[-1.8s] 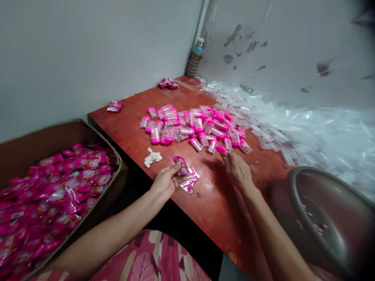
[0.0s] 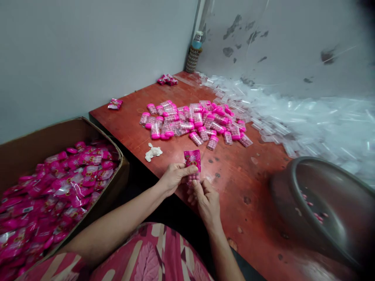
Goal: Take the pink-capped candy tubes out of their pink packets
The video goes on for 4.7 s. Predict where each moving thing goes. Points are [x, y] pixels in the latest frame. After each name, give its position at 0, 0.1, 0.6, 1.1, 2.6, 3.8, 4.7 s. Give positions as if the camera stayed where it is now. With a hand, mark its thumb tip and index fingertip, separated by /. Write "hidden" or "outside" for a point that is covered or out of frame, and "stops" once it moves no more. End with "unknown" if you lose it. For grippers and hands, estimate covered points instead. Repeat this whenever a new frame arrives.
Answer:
pink candy packet: [193, 162] [196, 167] [161, 157] hidden hidden hidden hidden
pink-capped candy tube: [193, 176] [196, 173] [163, 160] hidden hidden hidden hidden
pink candy packet: hidden hidden hidden [191, 171] [181, 159] [187, 162] hidden
pink-capped candy tube: [213, 142] [213, 142] [213, 142] [213, 142] [198, 168] [190, 172] hidden
left hand: [197, 169]/[196, 175] [199, 172]/[197, 181] [161, 166]/[164, 169] [188, 172]/[189, 165] [181, 156]/[180, 158] [192, 168]/[194, 173] [186, 169]/[189, 164]
right hand: [195, 181]/[193, 186] [197, 180]/[194, 185] [187, 176]/[186, 174] [201, 176]/[198, 177] [201, 173]/[201, 173] [193, 181]/[195, 176] [203, 174]/[202, 174]

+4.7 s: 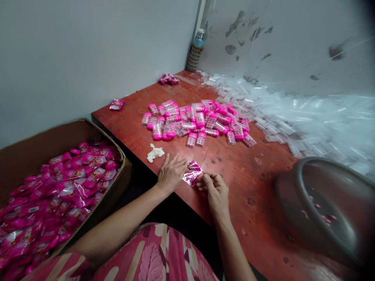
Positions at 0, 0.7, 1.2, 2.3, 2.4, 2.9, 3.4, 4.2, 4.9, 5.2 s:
pink candy packet: [193, 172] [189, 169] [175, 162] [192, 159] [194, 159] [193, 160] [183, 163] hidden hidden hidden
pink-capped candy tube: [201, 138] [201, 138] [200, 144] [195, 175] [195, 177] [195, 175] [183, 170] hidden hidden hidden
left hand: [188, 169]/[191, 165] [190, 169]/[190, 175] [177, 157]/[177, 162] [197, 164]/[195, 170] [198, 166]/[195, 171] [198, 169]/[196, 173] [189, 172]/[189, 176] [189, 170]/[191, 167] [186, 168]/[190, 166] [187, 167]/[189, 160]
right hand: [206, 175]/[205, 175] [196, 154]/[196, 153] [201, 147]/[202, 150] [195, 179]/[197, 179] [196, 178]/[196, 180] [197, 180]/[197, 178] [190, 179]/[191, 176] [205, 174]/[204, 175] [201, 169]/[203, 167] [196, 165]/[200, 160]

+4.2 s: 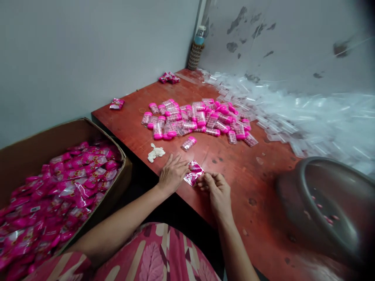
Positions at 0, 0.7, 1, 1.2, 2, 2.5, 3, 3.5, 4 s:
pink candy packet: [194, 172] [193, 170] [194, 166] [188, 165] [178, 157] [170, 161] [167, 153] [181, 155] [188, 158]
pink-capped candy tube: [189, 144] [189, 144] [189, 144] [189, 144] [189, 144] [192, 142] [191, 161] [188, 170] [191, 172]
left hand: [190, 170]/[192, 167] [187, 168]/[191, 166] [188, 167]/[190, 160] [185, 167]/[188, 171] [176, 158]/[175, 162] [169, 159]/[169, 162] [165, 150]/[164, 152] [184, 154]/[183, 159] [195, 164]/[194, 168]
right hand: [206, 174]/[205, 175] [202, 169]/[204, 167] [197, 166]/[201, 160] [189, 167]/[191, 159] [184, 153]/[188, 150] [187, 143]/[197, 146] [188, 164]/[184, 171] [186, 175]/[182, 179] [190, 176]/[187, 182]

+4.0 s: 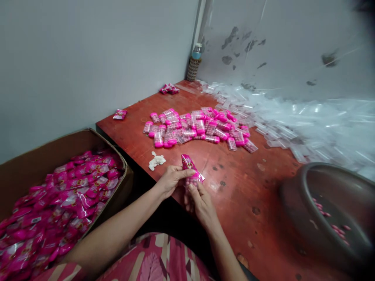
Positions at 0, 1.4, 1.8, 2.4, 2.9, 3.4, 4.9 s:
pink candy packet: hidden [195, 177] [195, 177] [201, 174] [193, 177] [185, 167] [189, 169]
pink-capped candy tube: [231, 144] [231, 144] [231, 144] [231, 144] [231, 144] [231, 152] [195, 188]
left hand: [195, 172]/[194, 176] [142, 171]/[150, 163] [195, 182]/[199, 176] [195, 179]/[196, 169] [195, 177]/[195, 183] [185, 167]/[185, 169] [192, 168]/[192, 172]
right hand: [190, 185]/[188, 190] [213, 181]/[211, 184] [211, 187]/[208, 188] [208, 172]/[211, 168] [231, 150]/[229, 150] [231, 151]/[234, 153] [200, 186]/[198, 185]

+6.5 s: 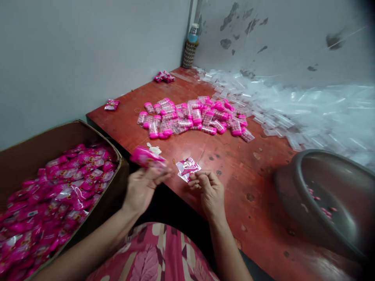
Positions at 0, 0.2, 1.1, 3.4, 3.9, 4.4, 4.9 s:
pink candy packet: [188, 168] [188, 168] [193, 162] [179, 161] [173, 161] [175, 162] [180, 161]
pink-capped candy tube: hidden hidden hidden hidden [220, 160] [221, 162] [198, 178]
left hand: [156, 169]/[163, 167] [135, 163]/[143, 155] [186, 163]/[189, 162] [180, 164]/[179, 168] [175, 160]/[173, 165] [173, 160]/[173, 163] [179, 157]/[178, 159]
right hand: [202, 174]/[199, 176] [211, 172]/[206, 176] [195, 162]/[200, 156] [216, 119]/[218, 117] [225, 150]/[221, 145] [223, 164]/[222, 159] [198, 183]/[198, 182]

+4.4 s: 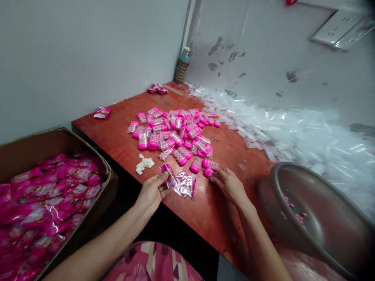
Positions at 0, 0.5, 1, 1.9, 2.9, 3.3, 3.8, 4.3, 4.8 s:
pink candy packet: [168, 176] [174, 174] [180, 174] [185, 175] hidden hidden hidden hidden hidden
pink-capped candy tube: [211, 173] [191, 192] [185, 191] [187, 194] hidden hidden hidden hidden hidden
pink candy packet: hidden hidden hidden hidden [184, 183] [184, 183] [192, 180] [182, 188] [170, 180]
left hand: [167, 173]/[167, 176] [172, 170]/[172, 172] [181, 174]/[181, 177] [192, 187]/[190, 192] [144, 170]/[140, 158] [170, 181]/[172, 167] [188, 188]/[194, 181] [185, 187]/[184, 190] [173, 176]/[172, 180]
right hand: [213, 176]/[212, 171] [192, 198]/[191, 195] [187, 196]/[186, 194] [189, 195]/[189, 198] [188, 191]/[187, 191] [199, 192]/[197, 193] [201, 184]/[202, 179] [194, 176]/[193, 172] [200, 167]/[196, 162]

